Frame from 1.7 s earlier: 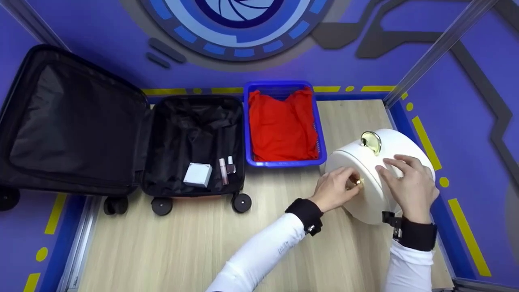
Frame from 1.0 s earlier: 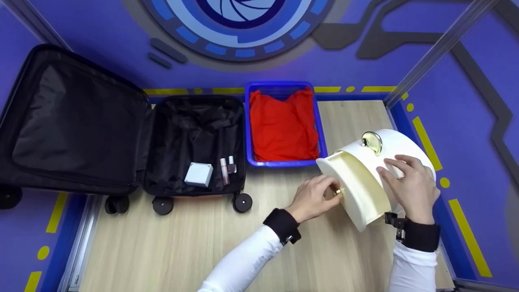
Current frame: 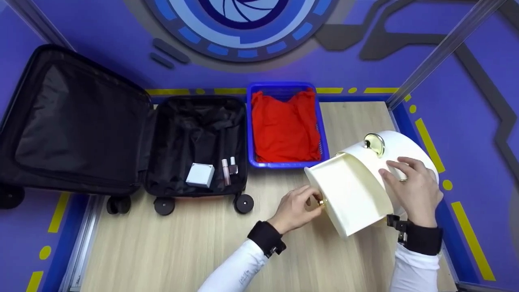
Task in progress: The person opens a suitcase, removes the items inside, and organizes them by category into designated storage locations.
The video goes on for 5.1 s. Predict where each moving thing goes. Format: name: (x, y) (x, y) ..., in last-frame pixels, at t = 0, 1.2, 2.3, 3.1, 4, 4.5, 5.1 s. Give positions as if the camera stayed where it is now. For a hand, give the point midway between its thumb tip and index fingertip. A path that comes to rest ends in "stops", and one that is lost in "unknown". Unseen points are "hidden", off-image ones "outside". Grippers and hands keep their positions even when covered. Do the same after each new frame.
small pale blue square box: (200, 175) (200, 175) (204, 166) (247, 140) (343, 171) (349, 183) (348, 186)
left hand: (324, 206) (209, 161) (208, 168) (247, 141) (344, 173) (347, 187) (350, 185)

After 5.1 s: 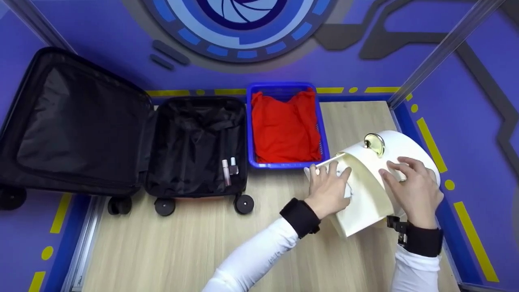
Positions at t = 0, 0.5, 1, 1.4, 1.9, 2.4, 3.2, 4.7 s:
white arched top drawer with gold knob: (355, 203) (355, 203) (355, 203) (349, 200) (354, 196) (360, 189) (363, 181) (363, 181)
left hand: (350, 185) (318, 170) (318, 202) (324, 207) (340, 199) (357, 192) (358, 191) (342, 205)

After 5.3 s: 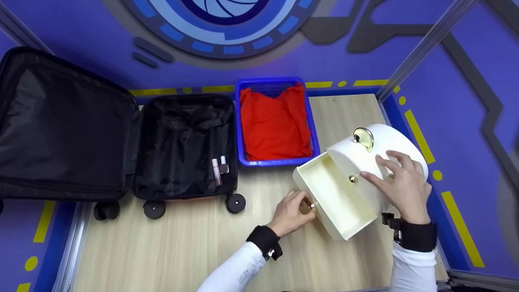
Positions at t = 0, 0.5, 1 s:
left hand: (315, 210) (309, 203) (251, 154)

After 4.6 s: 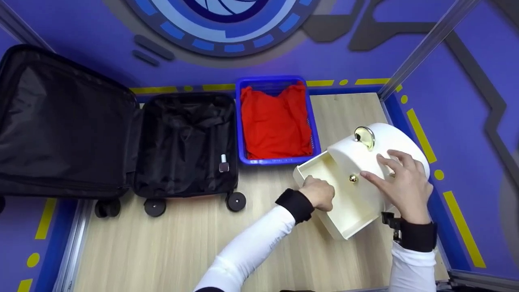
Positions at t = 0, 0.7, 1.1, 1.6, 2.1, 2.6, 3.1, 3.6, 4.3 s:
white middle drawer with gold knob: (340, 202) (340, 202) (340, 202) (335, 197) (338, 194) (344, 189) stops
left hand: (328, 206) (320, 177) (306, 205) (316, 208) (326, 204) (337, 195) (343, 191) (316, 173) (233, 149)

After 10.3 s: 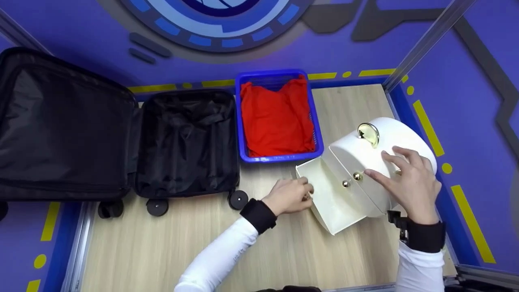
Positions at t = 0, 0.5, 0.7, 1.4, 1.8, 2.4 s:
left hand: (313, 200) (330, 195) (330, 200) (331, 203) (318, 184) (306, 203)

